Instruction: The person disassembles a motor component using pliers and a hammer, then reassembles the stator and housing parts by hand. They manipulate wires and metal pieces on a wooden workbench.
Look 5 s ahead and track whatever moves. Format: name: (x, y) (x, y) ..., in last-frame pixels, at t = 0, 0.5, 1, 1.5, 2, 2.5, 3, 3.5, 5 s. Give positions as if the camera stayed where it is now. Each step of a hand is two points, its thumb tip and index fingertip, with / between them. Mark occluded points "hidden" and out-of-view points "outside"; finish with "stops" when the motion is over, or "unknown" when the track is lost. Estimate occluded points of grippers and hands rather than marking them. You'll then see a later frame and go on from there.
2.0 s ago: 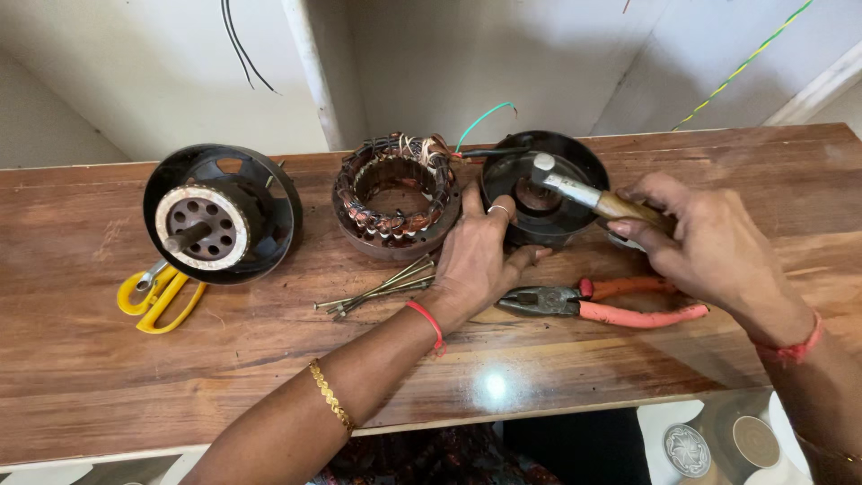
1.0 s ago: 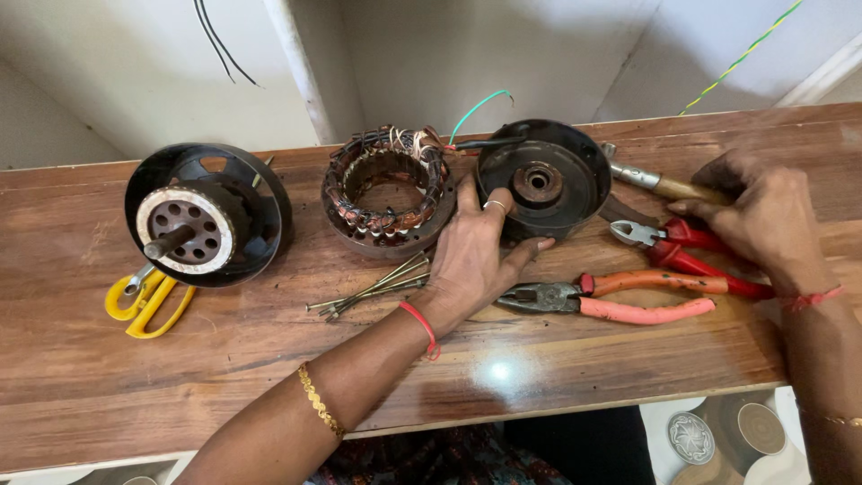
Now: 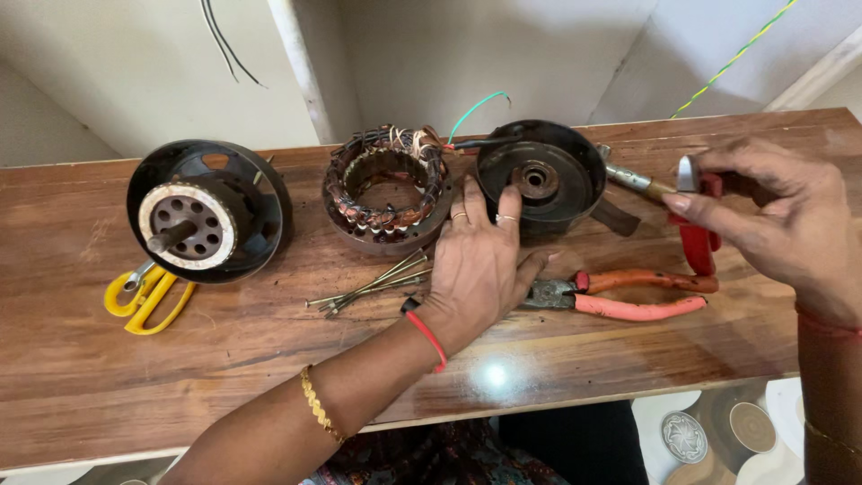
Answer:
red-handled cutting pliers: (698, 216) (563, 228) (671, 55) (593, 130) (631, 101) (661, 85) (604, 135) (635, 112) (606, 163)
black motor end cover: (540, 178) (544, 170) (538, 172) (533, 181) (548, 171) (552, 185) (528, 166) (517, 174) (501, 176)
left hand: (547, 255)/(503, 179) (541, 220)/(539, 227) (530, 227)/(499, 184) (514, 210)/(482, 196) (523, 212)/(514, 209) (526, 225)/(499, 228) (551, 217)/(525, 202) (507, 224)/(505, 197) (513, 209)/(480, 168)
right hand: (681, 202)/(686, 174) (544, 254)/(561, 207) (637, 119)/(649, 69) (581, 180)/(588, 145) (616, 141)/(618, 113) (603, 179)/(622, 118) (575, 208)/(581, 183) (626, 178)/(623, 130) (640, 232)/(625, 176)

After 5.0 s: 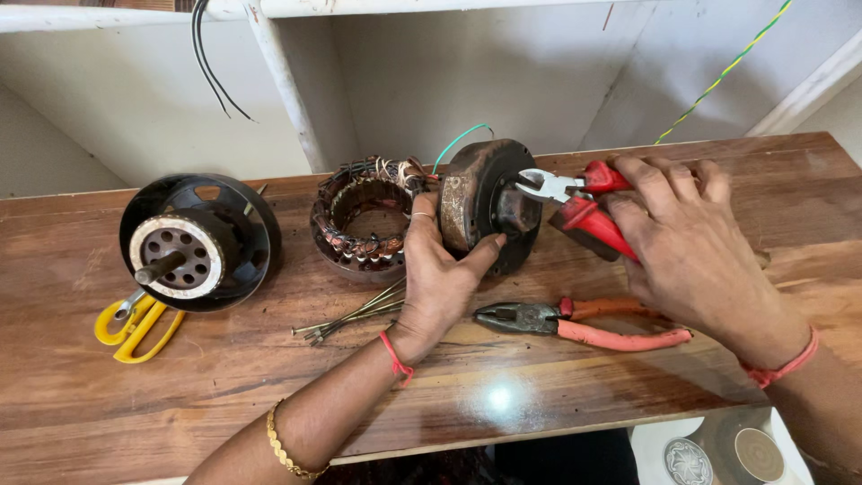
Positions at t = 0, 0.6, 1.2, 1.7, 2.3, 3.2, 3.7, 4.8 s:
red-handled cutting pliers: (587, 199) (588, 219) (591, 274) (602, 289) stops
dark sandpaper piece: (587, 238) (587, 238) (587, 238) (563, 231) (539, 236) (514, 216) (532, 223) (543, 193)
left hand: (503, 238)/(468, 197) (499, 240)/(463, 198) (504, 252)/(475, 198) (506, 255)/(468, 195) (502, 262)/(489, 188) (504, 259)/(486, 205) (506, 259)/(489, 208) (519, 255)/(497, 204)
right hand: (631, 259)/(614, 204) (645, 271)/(631, 218) (626, 302)/(613, 264) (579, 233)/(594, 218) (536, 213)/(548, 205) (522, 214)/(526, 192) (532, 212)/(536, 194) (568, 165)/(573, 150)

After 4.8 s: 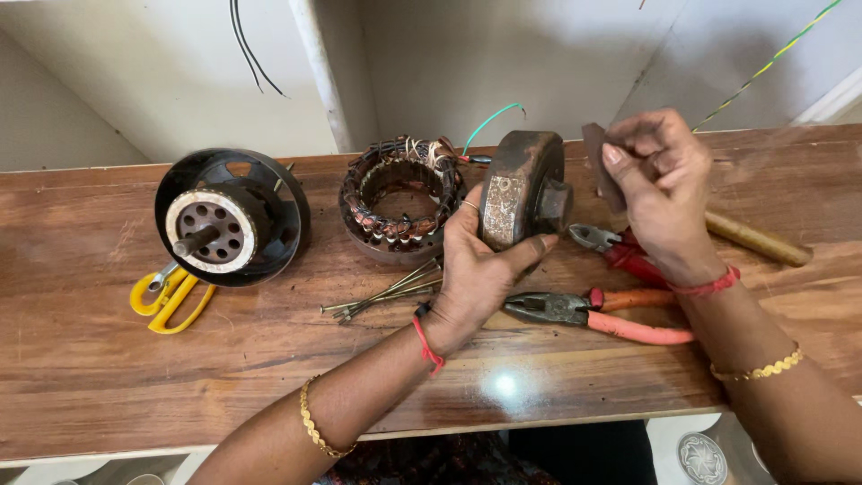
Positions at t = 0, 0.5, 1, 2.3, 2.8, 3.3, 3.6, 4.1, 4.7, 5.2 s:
black motor end cover: (523, 191) (519, 184) (514, 183) (515, 186) (508, 187) (513, 189) (510, 190) (533, 200) (534, 201) (541, 218)
dark sandpaper piece: (602, 166) (551, 195) (563, 194) (552, 183) (542, 196) (543, 198) (565, 190) (627, 167) hidden hidden
left hand: (551, 238)/(531, 187) (541, 234)/(517, 178) (539, 232)/(518, 178) (527, 239)/(512, 172) (527, 240)/(517, 173) (527, 243)/(518, 175) (532, 242)/(515, 171) (553, 252)/(534, 204) (565, 259)/(532, 177) (568, 254)/(545, 213)
right hand: (605, 147)/(613, 132) (564, 198)/(562, 180) (576, 200)/(573, 165) (539, 194)/(566, 168) (531, 209)/(550, 166) (534, 209)/(556, 174) (546, 178)/(574, 167) (651, 120)/(643, 129) (544, 190)/(566, 118) (508, 140)/(535, 150)

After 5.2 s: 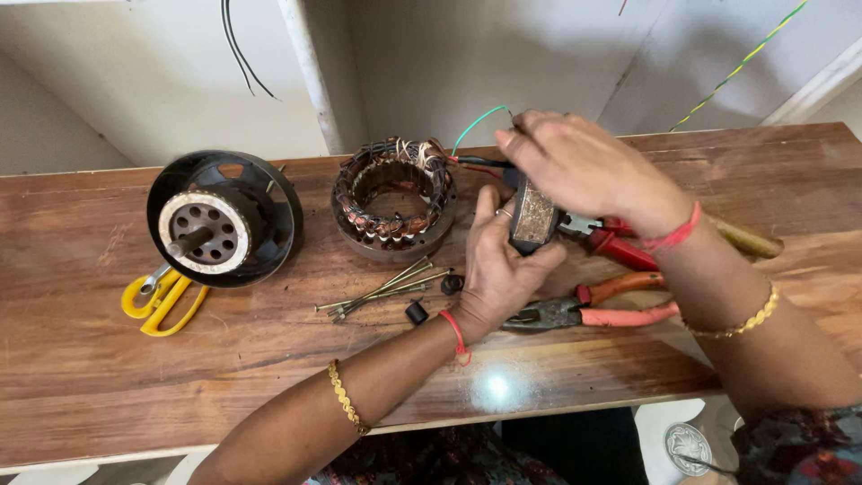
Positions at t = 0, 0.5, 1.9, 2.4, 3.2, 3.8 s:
black motor end cover: (533, 209) (529, 194) (549, 177) (532, 187) (541, 159) (541, 159)
dark sandpaper piece: hidden hidden hidden (602, 186) (544, 158) (495, 243)
copper-wound stator ring: (393, 198) (393, 198) (393, 198) (393, 198) (402, 197) (412, 202)
left hand: (560, 247)/(537, 207) (557, 261)/(547, 221) (539, 280)/(538, 235) (525, 276)/(515, 249) (389, 149)/(376, 125) (371, 150)/(383, 147)
right hand: (500, 138)/(526, 147) (527, 183)/(551, 127) (577, 148)/(560, 134) (585, 154)/(573, 156) (547, 150)/(546, 135) (503, 250)/(490, 238)

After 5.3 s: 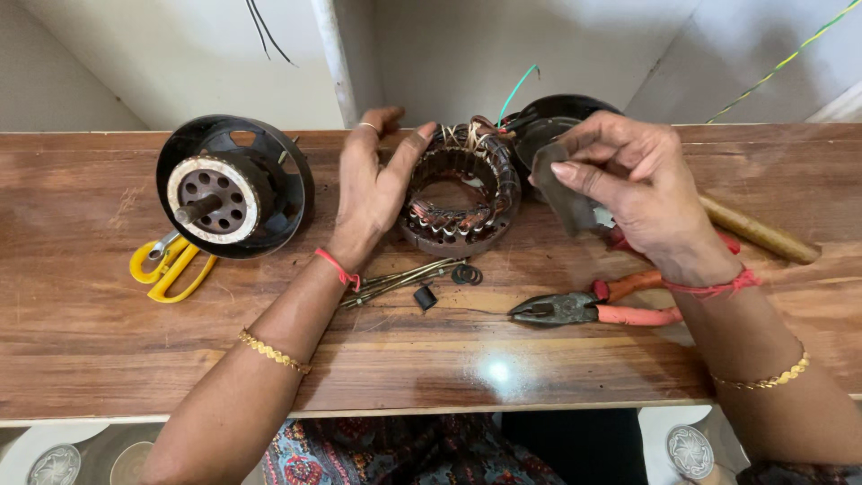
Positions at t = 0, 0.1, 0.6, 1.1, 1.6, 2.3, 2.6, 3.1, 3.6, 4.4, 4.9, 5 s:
dark sandpaper piece: (562, 189) (568, 175) (519, 205) (563, 166) (529, 202) hidden hidden hidden hidden hidden hidden hidden
left hand: (427, 129)/(403, 109) (436, 132)/(395, 83) (486, 202)/(498, 168) (505, 194)/(500, 138) (461, 170)/(440, 117) (415, 176)/(436, 117) stops
right hand: (556, 173)/(553, 155) (561, 172)/(560, 155) (556, 207)/(552, 187) (569, 171)/(578, 158) (542, 206)/(532, 195) (548, 226)/(519, 211) (544, 236)/(516, 222) (525, 245)/(498, 234) (505, 263)/(483, 246) (486, 276)/(465, 246) (467, 278)/(457, 249) (483, 268)/(468, 241)

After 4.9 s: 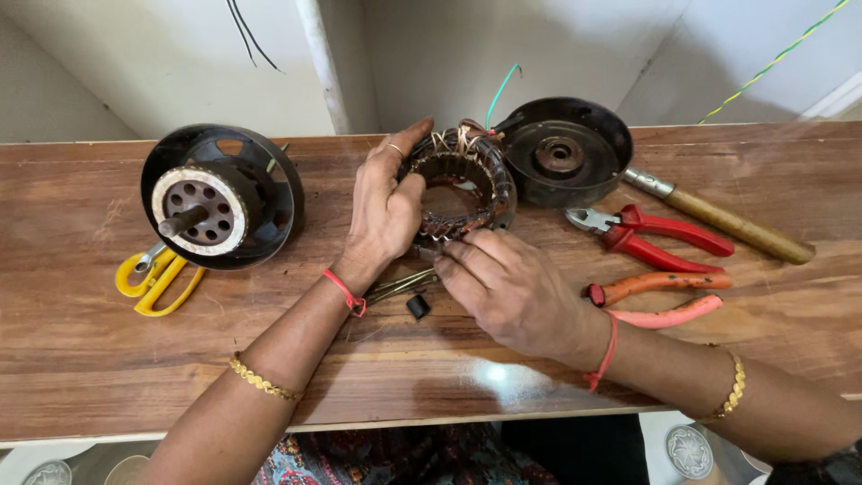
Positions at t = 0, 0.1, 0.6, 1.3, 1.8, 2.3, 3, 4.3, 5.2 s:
dark sandpaper piece: hidden hidden hidden (535, 205) (520, 209) hidden hidden hidden (519, 222)
right hand: (463, 290)/(452, 261) (478, 280)/(463, 253) (515, 266)/(493, 251) (542, 210)/(521, 194) (544, 215)/(522, 201) (540, 228)/(517, 208) (529, 256)/(503, 231) (540, 210)/(516, 196) (541, 241)/(515, 219)

